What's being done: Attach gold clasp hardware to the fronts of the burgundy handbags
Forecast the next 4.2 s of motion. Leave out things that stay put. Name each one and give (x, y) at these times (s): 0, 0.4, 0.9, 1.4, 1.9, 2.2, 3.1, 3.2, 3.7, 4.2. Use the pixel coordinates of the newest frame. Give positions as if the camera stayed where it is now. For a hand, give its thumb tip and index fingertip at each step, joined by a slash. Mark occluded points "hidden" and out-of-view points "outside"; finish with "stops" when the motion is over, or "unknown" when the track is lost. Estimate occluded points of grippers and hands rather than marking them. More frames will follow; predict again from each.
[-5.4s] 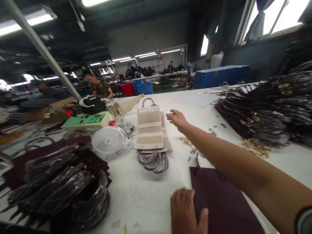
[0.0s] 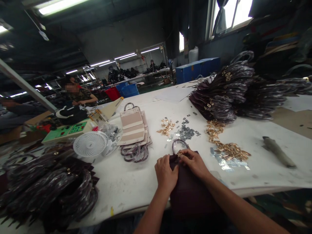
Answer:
burgundy handbag panel: (190, 185) (191, 184) (193, 181) (192, 183) (189, 182) (185, 180) (183, 179) (183, 178) (183, 179) (182, 182)
gold turn-lock clasp: (179, 155) (185, 153) (195, 155) (184, 155) hidden hidden hidden hidden hidden hidden
left hand: (175, 164)/(170, 154) (179, 161)/(175, 155) (183, 158)/(180, 154) (184, 158)/(180, 154) (170, 154)/(176, 154) (165, 154)/(176, 157) stops
right hand: (180, 155)/(180, 154) (187, 152)/(186, 151) (194, 156)/(192, 152) (184, 154)/(184, 152) (190, 157)/(187, 153) (185, 155)/(179, 152) (179, 153)/(177, 155) (179, 154)/(175, 153) (179, 155)/(177, 156) (178, 157)/(174, 156)

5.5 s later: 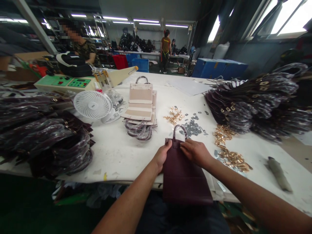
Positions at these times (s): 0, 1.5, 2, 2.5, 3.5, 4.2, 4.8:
burgundy handbag panel: (184, 172) (178, 164) (190, 189) outside outside outside (225, 227)
left hand: (171, 141)/(178, 146) (170, 149)/(172, 144) (182, 169)/(194, 162) unknown

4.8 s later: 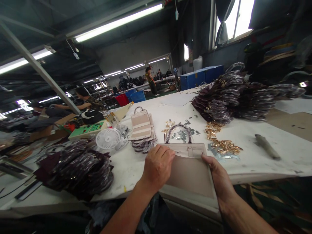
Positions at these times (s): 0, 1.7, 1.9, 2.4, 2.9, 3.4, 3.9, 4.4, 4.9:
burgundy handbag panel: (189, 179) (171, 160) (176, 167) (187, 167) (191, 165) (190, 164) (187, 166) (183, 169) (183, 169)
gold turn-lock clasp: hidden (160, 140) (168, 143) (184, 151) (187, 150) (186, 150) hidden hidden hidden
gold strap bracket: hidden hidden hidden hidden hidden (230, 144) (181, 157) (175, 156) (174, 156)
left hand: (172, 155)/(175, 156) (150, 153)/(149, 142) (162, 149)/(158, 143) (170, 151)/(172, 153) (173, 150)/(175, 149) (173, 151)/(176, 150) unknown
right hand: (199, 156)/(185, 157) (173, 193)/(176, 164) (201, 171)/(202, 157) (225, 166)/(223, 165) (233, 148)/(234, 149) (229, 144)/(232, 147) (183, 155)/(184, 154) (175, 157)/(176, 156) (174, 158)/(173, 155)

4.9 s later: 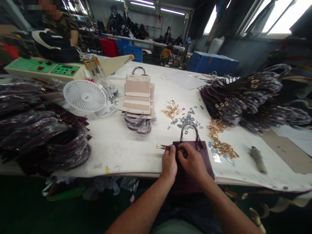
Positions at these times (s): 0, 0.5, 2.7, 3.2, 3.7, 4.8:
burgundy handbag panel: (189, 168) (190, 168) hidden hidden (196, 154) (195, 162)
gold strap bracket: (179, 149) hidden hidden hidden (184, 144) (182, 145)

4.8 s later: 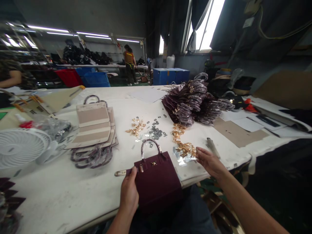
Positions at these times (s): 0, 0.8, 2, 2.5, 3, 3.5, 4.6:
burgundy handbag panel: (157, 181) (158, 182) (159, 183) (157, 189) (160, 186) (161, 190) (161, 189)
gold strap bracket: (141, 168) (141, 169) hidden hidden hidden (143, 183) hidden
gold strap bracket: (195, 153) (173, 159) (166, 162) (166, 162) (167, 163) (168, 165) (168, 166)
left hand: (136, 166)/(139, 164) (137, 169)/(140, 168) (160, 159)/(165, 156) (170, 159)/(174, 154) (163, 168)/(158, 161) (163, 168)/(160, 166) (166, 167)/(164, 168)
right hand: (198, 152)/(196, 149) (172, 161)/(173, 158) (167, 161)/(168, 163) (159, 173)/(157, 174) (167, 159)/(167, 161) (170, 165)/(169, 164) (172, 169)/(168, 166)

